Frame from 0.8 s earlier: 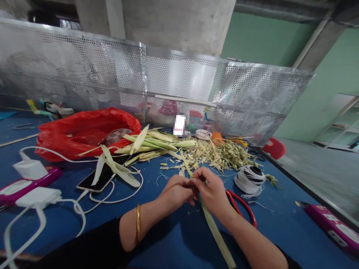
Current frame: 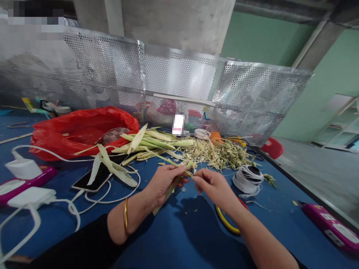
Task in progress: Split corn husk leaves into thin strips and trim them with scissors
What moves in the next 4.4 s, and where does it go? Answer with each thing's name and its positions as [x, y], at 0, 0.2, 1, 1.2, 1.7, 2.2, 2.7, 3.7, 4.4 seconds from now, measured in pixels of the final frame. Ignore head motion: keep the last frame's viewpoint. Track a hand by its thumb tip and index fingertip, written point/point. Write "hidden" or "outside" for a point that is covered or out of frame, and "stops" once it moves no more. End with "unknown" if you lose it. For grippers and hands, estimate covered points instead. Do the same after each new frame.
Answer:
folded corn husk strips: [187, 173] [187, 176] [192, 182] [191, 182] [189, 177] [186, 175] [183, 178] [193, 170] [188, 176]
left hand: [188, 165]/[188, 172] [190, 171]/[189, 172] [195, 181]/[195, 181] [196, 183]/[196, 187] [190, 176]/[190, 177] [186, 168]/[186, 169] [189, 171]/[187, 167] [191, 174]/[200, 167] [189, 169]/[188, 172]
right hand: [194, 176]/[197, 185] [191, 180]/[195, 191] [194, 173]/[197, 180] [194, 173]/[198, 181] [193, 172]/[194, 179] [193, 177]/[193, 184] [181, 184]/[186, 194] [197, 172]/[198, 172] [190, 180]/[195, 191]

